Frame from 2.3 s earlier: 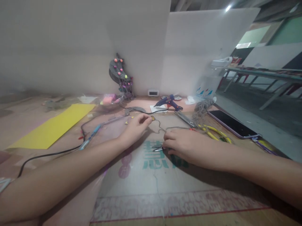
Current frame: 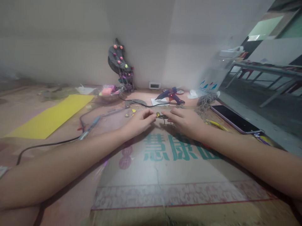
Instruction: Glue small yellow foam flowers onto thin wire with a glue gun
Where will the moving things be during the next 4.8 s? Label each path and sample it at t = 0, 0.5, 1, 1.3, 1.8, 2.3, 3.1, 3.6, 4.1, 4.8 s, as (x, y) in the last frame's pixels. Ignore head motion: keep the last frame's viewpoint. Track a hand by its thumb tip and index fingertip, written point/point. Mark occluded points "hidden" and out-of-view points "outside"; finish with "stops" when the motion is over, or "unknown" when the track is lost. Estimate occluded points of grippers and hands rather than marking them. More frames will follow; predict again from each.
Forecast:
red-handled wire snips: (165, 117) (170, 112) (174, 121) (170, 122) (172, 120) (175, 119) (174, 119) (174, 119) (168, 118) (167, 115)
small yellow foam flower with grey trim: (158, 115) (156, 113) (159, 116) (162, 121) (162, 121) (164, 118) (162, 119) (162, 118) (158, 118) (159, 119)
left hand: (157, 115)/(154, 120) (155, 114)/(154, 118) (158, 116)/(156, 120) (161, 119)/(158, 125) (161, 121)/(160, 123) (161, 120)/(160, 123) (159, 117)/(157, 123) (159, 118)/(160, 119) stops
right hand: (170, 120)/(162, 114) (171, 114)/(164, 105) (168, 113)/(165, 114) (162, 122)/(164, 127) (162, 121)/(165, 128) (164, 118)/(167, 124) (163, 119)/(164, 123) (164, 118)/(165, 122) (166, 117)/(161, 112) (171, 115)/(163, 111)

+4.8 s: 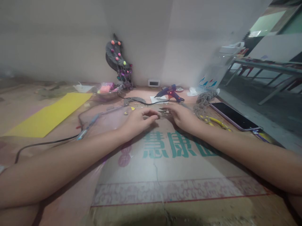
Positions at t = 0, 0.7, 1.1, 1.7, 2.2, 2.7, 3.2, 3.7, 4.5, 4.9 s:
red-handled wire snips: (167, 112) (171, 108) (170, 109) (166, 111) (164, 114) (164, 115) (164, 113) (163, 116) stops
right hand: (170, 112)/(162, 109) (171, 108)/(167, 109) (170, 110)/(166, 107) (166, 114)/(159, 108) (164, 116)/(159, 111) (164, 117)/(158, 113) (165, 115)/(159, 110) (164, 118)/(157, 114) stops

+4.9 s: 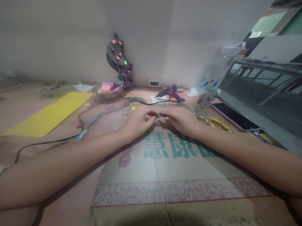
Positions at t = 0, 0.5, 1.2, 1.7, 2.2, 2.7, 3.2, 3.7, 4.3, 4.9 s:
left hand: (153, 117)/(157, 116) (156, 114)/(157, 114) (157, 114)/(157, 116) (158, 116)/(157, 118) (158, 116)/(158, 118) (156, 112)/(156, 116) stops
right hand: (164, 117)/(158, 113) (167, 113)/(161, 107) (166, 114)/(159, 109) (165, 116)/(160, 112) (165, 117)/(160, 115) (165, 115)/(160, 113) (165, 116)/(161, 114) (165, 116)/(161, 115) (166, 115)/(160, 110) (165, 117)/(160, 113)

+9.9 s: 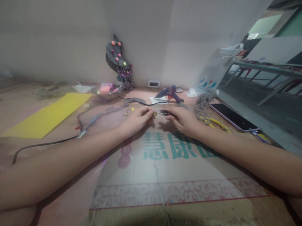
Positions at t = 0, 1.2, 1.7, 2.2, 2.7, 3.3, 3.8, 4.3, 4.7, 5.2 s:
red-handled wire snips: (167, 113) (164, 117) (165, 114) (171, 123) (171, 123) (172, 120) (171, 122) (166, 115) (166, 116) (165, 117)
small yellow foam flower with grey trim: (154, 116) (156, 117) (156, 116) (161, 121) (161, 120) (161, 119) stops
left hand: (156, 112)/(154, 117) (158, 114)/(155, 119) (158, 113)/(155, 119) (161, 119)/(160, 122) (160, 120)/(161, 120) (159, 122)/(159, 114) (160, 121)/(160, 120) stops
right hand: (166, 116)/(159, 111) (165, 118)/(157, 115) (165, 117)/(159, 113) (166, 123)/(162, 121) (167, 124)/(163, 121) (170, 121)/(161, 118) (167, 122)/(163, 120) (165, 118)/(161, 114) (165, 119)/(160, 115) (164, 120)/(160, 117)

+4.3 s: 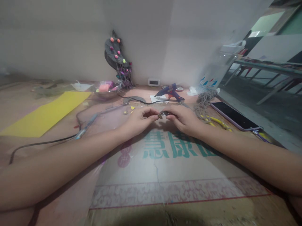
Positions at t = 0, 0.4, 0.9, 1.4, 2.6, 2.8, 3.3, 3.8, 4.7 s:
small yellow foam flower with grey trim: (160, 116) (159, 117) (160, 117) (159, 116) (148, 100) (129, 102) (128, 102) (131, 104) (130, 103)
left hand: (159, 117)/(159, 117) (159, 117)/(159, 118) (159, 118)/(160, 118) (159, 117)/(159, 118) (147, 103)/(146, 106) (128, 102)/(128, 104) (125, 102)/(128, 102) (130, 105)/(132, 106) (127, 105)/(130, 106)

